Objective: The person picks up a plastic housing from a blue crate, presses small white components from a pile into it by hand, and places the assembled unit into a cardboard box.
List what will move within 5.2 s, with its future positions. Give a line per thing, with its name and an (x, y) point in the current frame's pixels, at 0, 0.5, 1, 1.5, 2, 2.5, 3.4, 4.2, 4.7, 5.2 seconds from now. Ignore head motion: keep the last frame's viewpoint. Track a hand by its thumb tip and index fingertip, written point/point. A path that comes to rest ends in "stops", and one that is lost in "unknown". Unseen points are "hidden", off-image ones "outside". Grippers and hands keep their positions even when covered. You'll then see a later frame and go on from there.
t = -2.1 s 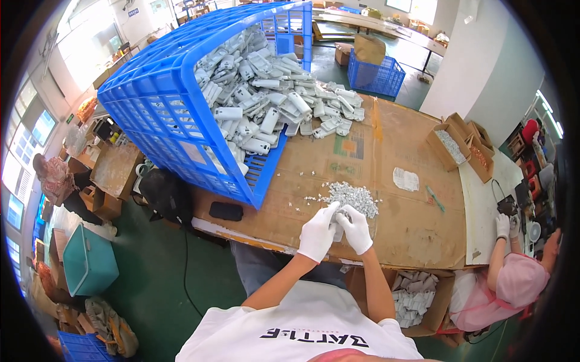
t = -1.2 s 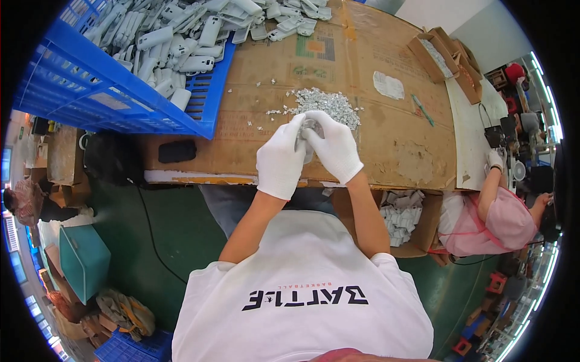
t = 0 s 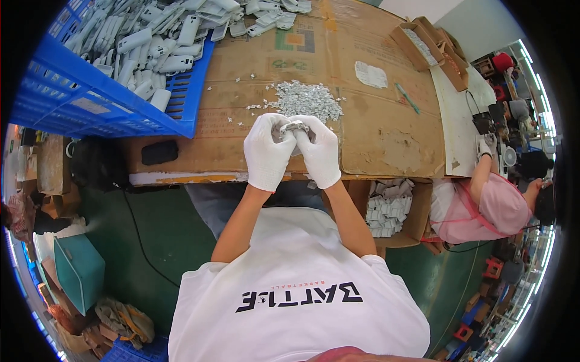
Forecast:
white plastic housing: (295, 134) (296, 131) (290, 131) (320, 127) (449, 123) stops
white plastic housing: hidden hidden hidden (269, 22) (280, 19) (267, 47) (275, 110) (264, 141) (259, 135) (261, 132)
left hand: (286, 131)/(284, 125) (291, 136)/(288, 121) (286, 137)/(284, 120) (307, 130)/(307, 109) (290, 41)/(288, 30) (266, 50)/(262, 39) (271, 102)/(275, 98) (263, 125)/(269, 113) (260, 128)/(263, 112) (264, 133)/(262, 116)
right hand: (297, 131)/(292, 120) (298, 131)/(293, 122) (291, 129)/(287, 126) (326, 122)/(324, 116) (448, 119)/(451, 118) (375, 96)/(373, 92) (331, 88)/(331, 85) (272, 130)/(270, 125) (272, 124)/(273, 103) (271, 129)/(272, 117)

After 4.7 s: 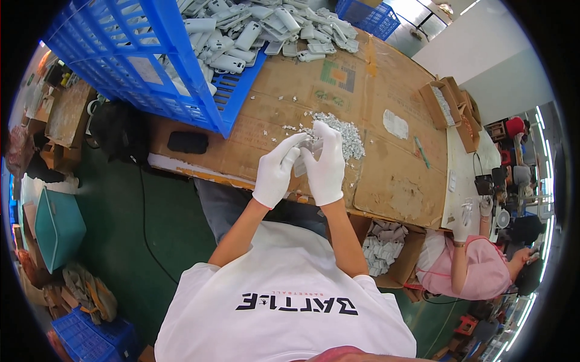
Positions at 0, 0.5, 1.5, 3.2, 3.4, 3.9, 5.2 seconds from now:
white plastic housing: (302, 156) (302, 153) (305, 155) (306, 159) (347, 153) (450, 181) (452, 175)
white plastic housing: hidden hidden hidden hidden hidden (304, 47) (277, 145)
left hand: (295, 149)/(301, 135) (296, 153)/(298, 138) (298, 154)/(302, 140) (302, 168)/(304, 147) (340, 165)/(341, 138) (311, 52)/(307, 50) (276, 153)/(271, 131)
right hand: (306, 148)/(313, 129) (302, 152)/(306, 142) (305, 154)/(305, 146) (307, 161)/(305, 156) (348, 153)/(344, 148) (451, 171)/(453, 171) (346, 123)/(345, 123)

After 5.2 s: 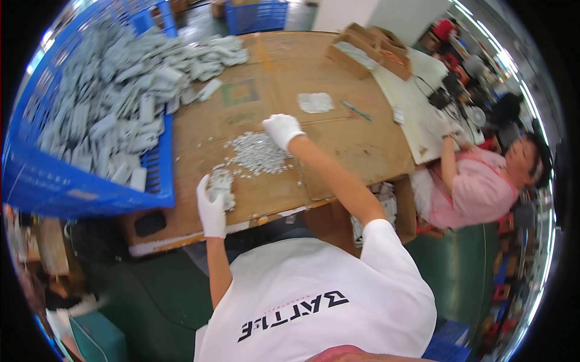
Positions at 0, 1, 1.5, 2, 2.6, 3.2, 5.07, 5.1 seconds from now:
white plastic housing: (398, 115) (398, 115) (402, 115) (370, 125) (348, 150) (343, 154) (394, 122) (400, 123)
left hand: (223, 193)/(210, 176) (218, 193)/(222, 185) (214, 197)/(216, 190) (216, 194)/(217, 187) (217, 194)/(219, 187) (219, 194)/(221, 188) (201, 189)/(203, 177) (201, 189)/(203, 178)
right hand: (273, 130)/(273, 130) (304, 122)/(298, 118) (394, 117)/(403, 119) (369, 124)/(358, 121) (340, 148)/(332, 147) (336, 155)/(329, 154) (395, 117)/(396, 120) (398, 117)/(399, 119)

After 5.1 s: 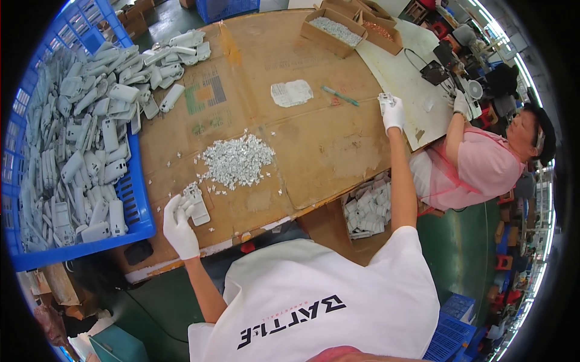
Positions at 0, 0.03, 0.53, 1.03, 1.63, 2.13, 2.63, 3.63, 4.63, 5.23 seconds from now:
white plastic housing: (196, 205) (196, 205) (196, 205) (196, 205) (207, 193) (210, 205) (216, 205) (219, 211) (219, 209) (307, 141)
left hand: (180, 208)/(179, 194) (179, 208)/(179, 195) (215, 202)/(216, 189) (231, 206)/(230, 194) (207, 194)/(196, 184) (219, 201)/(202, 186) (227, 206)/(211, 189) (223, 201)/(220, 199) (231, 200)/(220, 191) (237, 149)/(224, 134)
right hand: (386, 96)/(387, 98) (389, 95)/(391, 97) (286, 149)/(281, 132) (238, 207)/(231, 204) (230, 194)/(226, 190) (221, 194)/(219, 191) (223, 188)/(224, 182) (232, 196)/(228, 191) (230, 194)/(231, 191) (308, 126)/(308, 125)

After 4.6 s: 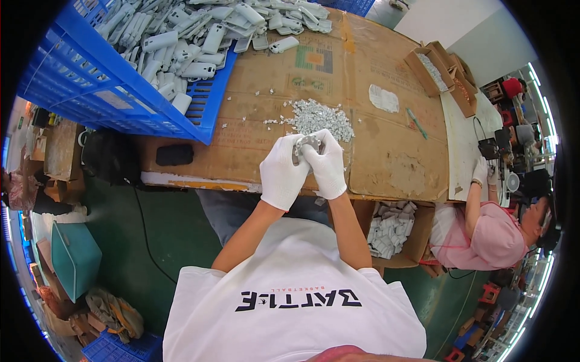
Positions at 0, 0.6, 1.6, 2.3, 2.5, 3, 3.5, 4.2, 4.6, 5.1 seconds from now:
white plastic housing: (306, 148) (383, 141) (447, 140) stops
white plastic housing: (284, 44) (284, 44) (272, 74) (286, 133) (275, 117) (282, 74) (296, 74) stops
bunch of white plastic housings: hidden hidden hidden (258, 14) (258, 14) (258, 14) (247, 12) (288, 32) (301, 23) (305, 39)
left hand: (305, 153)/(300, 139) (324, 116)/(318, 99) (262, 74)/(275, 52) (282, 130)/(289, 120) (275, 126)/(286, 127) (282, 75)/(269, 86) (236, 2)/outside (284, 10)/(288, 6) (316, 2)/outside (319, 27)/(315, 23)
right hand: (306, 147)/(307, 145) (384, 132)/(384, 131) (359, 132)/(356, 128) (357, 125)/(359, 123) (352, 127)/(351, 126) (359, 131)/(359, 129) (361, 135)/(360, 132) (362, 135)/(362, 133) (362, 151)/(362, 150) (360, 141)/(361, 141)

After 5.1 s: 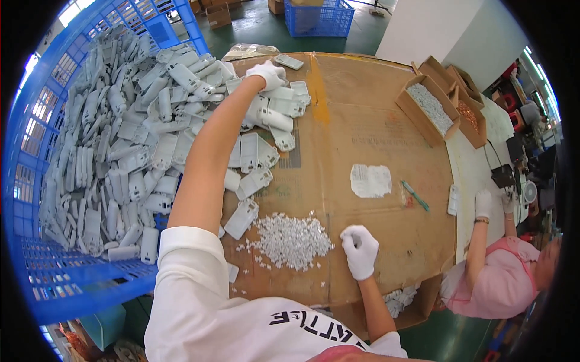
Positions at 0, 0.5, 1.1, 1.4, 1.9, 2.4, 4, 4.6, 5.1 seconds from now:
white plastic housing: (276, 119) (296, 200) (296, 200) (296, 200) (296, 200) (296, 200) (225, 271) (253, 285) (268, 294)
bunch of white plastic housings: (267, 113) (270, 147) (269, 150) (239, 142) (238, 148) (242, 143) (224, 193) stops
left hand: (284, 85)/(281, 79) (294, 70)/(292, 56) (302, 120)/(304, 113) (193, 83)/(185, 70) (232, 131)/(226, 123) (218, 95)/(209, 81) (226, 268)/(217, 246) (253, 288)/(244, 273) (266, 290)/(265, 281)
right hand: (346, 234)/(346, 236) (345, 233)/(344, 235) (347, 229)/(347, 227) (347, 228)/(346, 226) (348, 224)/(347, 222) (347, 227)/(347, 226) (234, 274)/(231, 272) (256, 276)/(255, 271) (275, 286)/(273, 281)

